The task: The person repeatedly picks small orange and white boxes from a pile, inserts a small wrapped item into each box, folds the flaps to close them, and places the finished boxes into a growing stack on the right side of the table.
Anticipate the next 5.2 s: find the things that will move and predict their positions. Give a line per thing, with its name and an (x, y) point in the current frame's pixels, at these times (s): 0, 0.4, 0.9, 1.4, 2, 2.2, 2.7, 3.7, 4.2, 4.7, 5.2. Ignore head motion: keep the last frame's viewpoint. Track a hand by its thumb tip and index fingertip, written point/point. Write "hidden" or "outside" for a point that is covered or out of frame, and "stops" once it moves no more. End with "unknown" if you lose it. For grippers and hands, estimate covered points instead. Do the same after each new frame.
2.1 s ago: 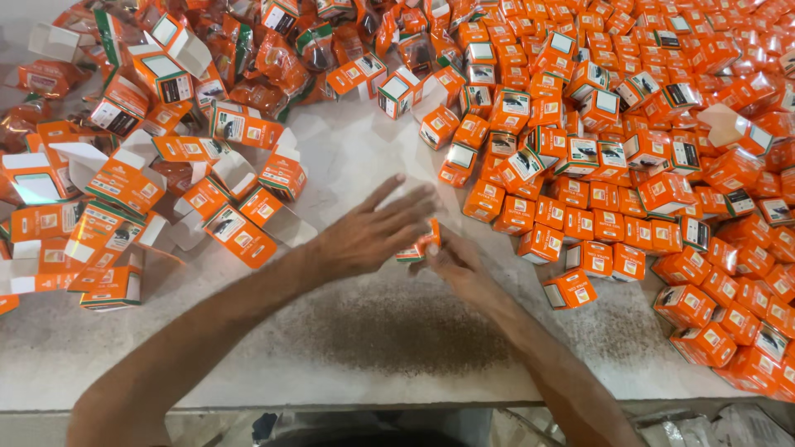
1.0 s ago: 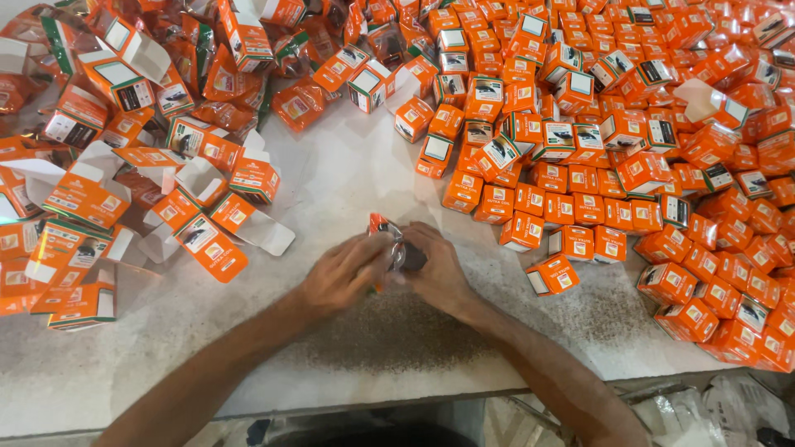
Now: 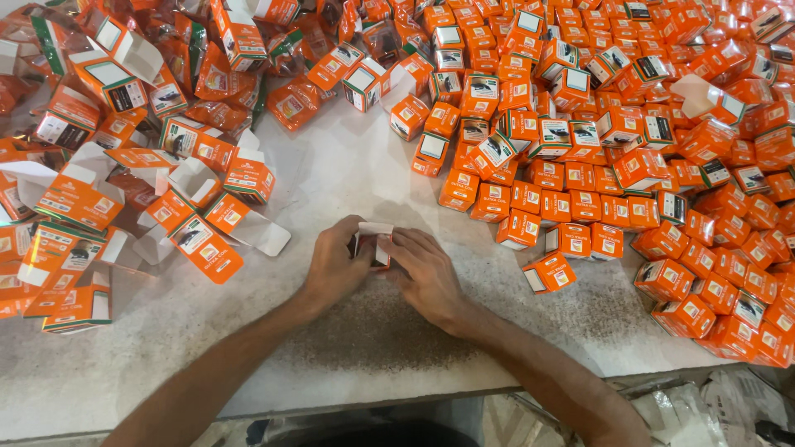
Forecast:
orange and white box: (374, 246) (369, 254) (376, 262) (371, 260) (501, 165) stops
orange and white box: (250, 174) (250, 174) (250, 174) (250, 174) (310, 187) (415, 220) (381, 244) (376, 248) (369, 248) (373, 250) (373, 257)
orange plastic-wrapped item: (294, 103) (294, 103) (294, 103) (294, 103) (294, 103) (294, 103) (318, 149) (371, 255) (364, 252) (368, 259) hidden
left hand: (371, 241)/(369, 233) (367, 249)/(373, 246) (370, 285)/(367, 263) (363, 302)/(375, 269) (323, 195)/(304, 156) (389, 229)/(386, 204) (340, 144)/(329, 87) (374, 289)/(377, 254) (372, 245)/(364, 228) (361, 237)/(367, 242) (370, 284)/(371, 257)
right hand: (387, 275)/(382, 239) (379, 280)/(377, 246) (380, 283)/(399, 251) (378, 283)/(374, 233) (374, 264)/(393, 206) (394, 246)/(401, 207) (381, 270)/(384, 227) (388, 277)/(386, 238) (374, 279)/(397, 234) (393, 274)/(380, 241) (383, 275)/(403, 242)

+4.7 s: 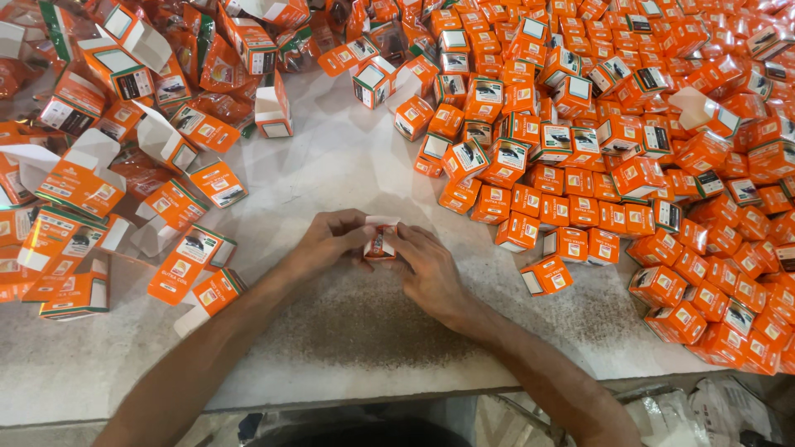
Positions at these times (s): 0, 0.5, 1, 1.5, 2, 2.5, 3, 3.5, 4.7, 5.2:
orange and white box: (380, 241) (382, 247) (382, 246) (549, 110) hidden hidden hidden hidden hidden hidden
orange and white box: (273, 107) (273, 107) (273, 107) (280, 102) (379, 229) (383, 238) (391, 238) (386, 237) (378, 242) (383, 246)
orange plastic-wrapped item: hidden hidden hidden hidden hidden (344, 131) (386, 238) (392, 250) hidden hidden
left hand: (370, 228)/(375, 233) (378, 272)/(380, 245) (380, 287)/(383, 258) (296, 131)/(294, 104) (270, 99)/(239, 72) (352, 138)/(346, 112) (378, 276)/(388, 242) (391, 274)/(390, 254) (375, 234)/(375, 229) (378, 267)/(380, 245)
right hand: (398, 265)/(388, 232) (388, 265)/(409, 234) (394, 269)/(395, 223) (433, 211)/(486, 167) (380, 259)/(394, 215) (385, 265)/(395, 227) (394, 268)/(394, 231) (389, 272)/(398, 223) (384, 269)/(386, 242) (385, 268)/(412, 237)

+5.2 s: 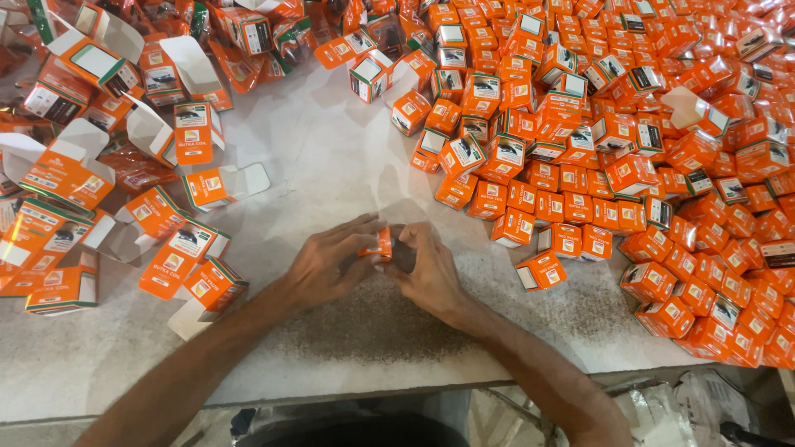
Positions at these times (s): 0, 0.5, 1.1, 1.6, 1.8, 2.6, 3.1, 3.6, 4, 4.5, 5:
orange and white box: (380, 243) (374, 249) (474, 116) (474, 116) (474, 116) hidden hidden hidden hidden hidden hidden
orange and white box: (212, 288) (212, 288) (339, 313) (357, 253) (353, 259) (378, 267) (362, 255) (362, 253) (359, 256) (368, 260) (374, 257)
orange plastic-wrapped item: hidden hidden hidden hidden hidden (365, 276) (362, 255) (356, 251) hidden hidden hidden
left hand: (374, 264)/(377, 242) (353, 284)/(367, 262) (321, 306)/(337, 284) (166, 167)/(136, 143) (200, 148)/(189, 128) (351, 293)/(361, 253) (357, 253)/(339, 221) (362, 257)/(355, 247) (359, 248)/(356, 248) (367, 287)/(366, 257) (365, 277)/(363, 254)
right hand: (381, 266)/(408, 235) (390, 264)/(380, 221) (357, 321)/(339, 257) (358, 279)/(363, 237) (359, 283)/(359, 239) (374, 289)/(370, 251) (368, 284)/(372, 244) (371, 282)/(370, 247) (368, 282)/(367, 255) (382, 276)/(393, 238) (375, 274)/(383, 241)

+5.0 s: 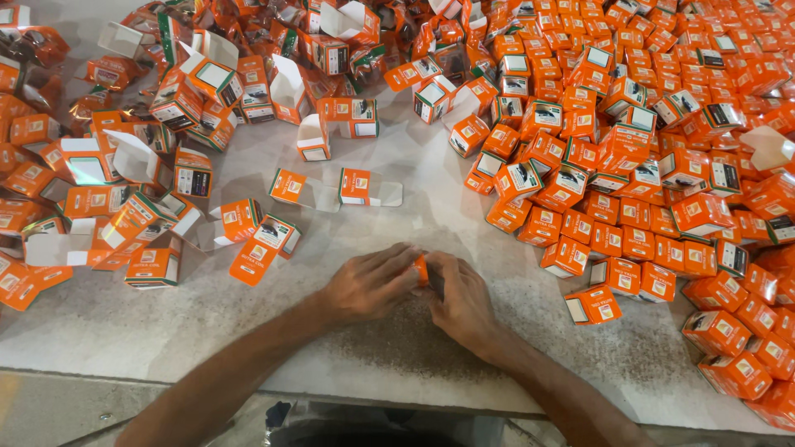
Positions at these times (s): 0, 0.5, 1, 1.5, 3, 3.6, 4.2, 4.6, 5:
orange and white box: (421, 271) (421, 270) (581, 124) stops
orange and white box: (359, 187) (359, 187) (366, 187) (435, 241) (433, 241) (409, 261) (407, 267) (415, 275) (410, 265)
orange and white box: hidden hidden hidden hidden hidden (420, 197) (308, 209) stops
orange plastic-wrapped item: hidden hidden hidden hidden hidden hidden (306, 125) (408, 275) (414, 271)
left hand: (411, 289)/(412, 267) (402, 304)/(415, 283) (367, 198)/(370, 161) (320, 17)/outside (295, 117)/(274, 75) (411, 195)/(423, 148) (321, 128)/(300, 102) (397, 305)/(414, 287) (405, 280)/(408, 263)
right hand: (419, 288)/(431, 256) (420, 292)/(433, 240) (466, 226)/(536, 184) (423, 267)/(447, 228) (420, 262)/(438, 221) (408, 286)/(416, 240) (407, 291)/(414, 249) (429, 297)/(416, 252) (416, 295)/(418, 251)

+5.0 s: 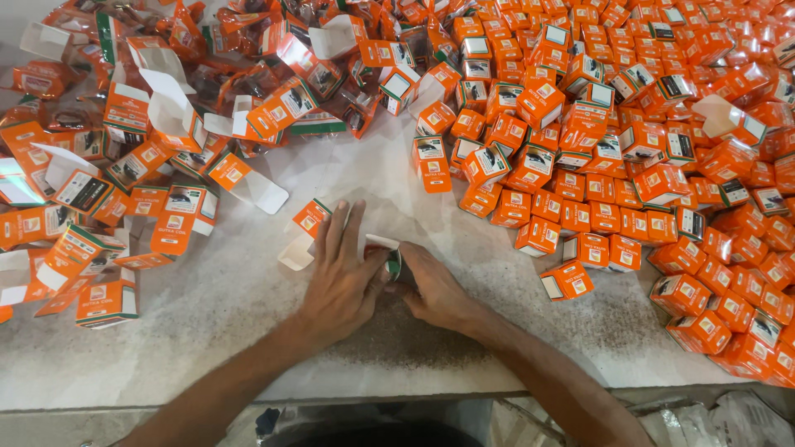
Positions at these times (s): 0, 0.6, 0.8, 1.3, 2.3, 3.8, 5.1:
orange and white box: (383, 258) (378, 253) (380, 254) (383, 266) (516, 147) stops
orange and white box: (308, 223) (308, 223) (308, 223) (308, 223) (312, 222) (401, 268) (387, 264)
left hand: (381, 274)/(383, 256) (379, 252)/(374, 245) (359, 249)/(377, 252) (384, 296)/(381, 267) (333, 237)/(306, 189) (379, 280)/(390, 264) (386, 260)/(384, 255)
right hand: (394, 287)/(392, 243) (399, 278)/(391, 245) (398, 280)/(387, 251) (396, 281)/(407, 244) (396, 261)/(417, 209) (404, 288)/(403, 254) (392, 288)/(389, 256)

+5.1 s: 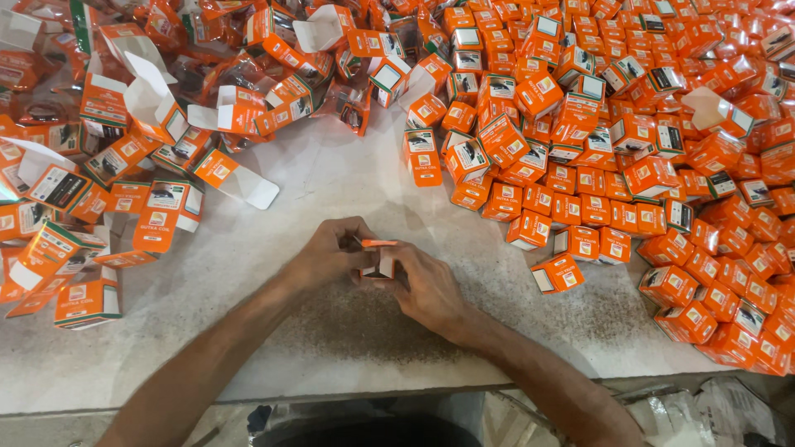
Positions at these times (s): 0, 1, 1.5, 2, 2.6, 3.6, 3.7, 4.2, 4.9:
orange and white box: (378, 260) (379, 260) (571, 149) hidden hidden hidden hidden hidden hidden
orange and white box: (422, 156) (422, 156) (419, 153) (407, 214) (388, 243) (387, 244) (385, 243) (384, 241) (387, 249)
orange plastic-wrapped item: (347, 107) (347, 107) (347, 107) (347, 107) (352, 200) (389, 249) hidden hidden hidden
left hand: (377, 255)/(375, 251) (368, 294)/(374, 278) (409, 169)/(423, 148) (392, 170)/(399, 162) (339, 217)/(347, 193) (382, 249)/(385, 233) (381, 245)/(376, 222) (379, 239)/(378, 237) (385, 275)/(388, 237)
right hand: (384, 283)/(380, 251) (382, 284)/(390, 237) (454, 208)/(510, 171) (404, 247)/(420, 202) (390, 273)/(400, 231) (390, 273)/(397, 234) (391, 273)/(398, 233) (397, 272)/(392, 234) (397, 269)/(401, 237)

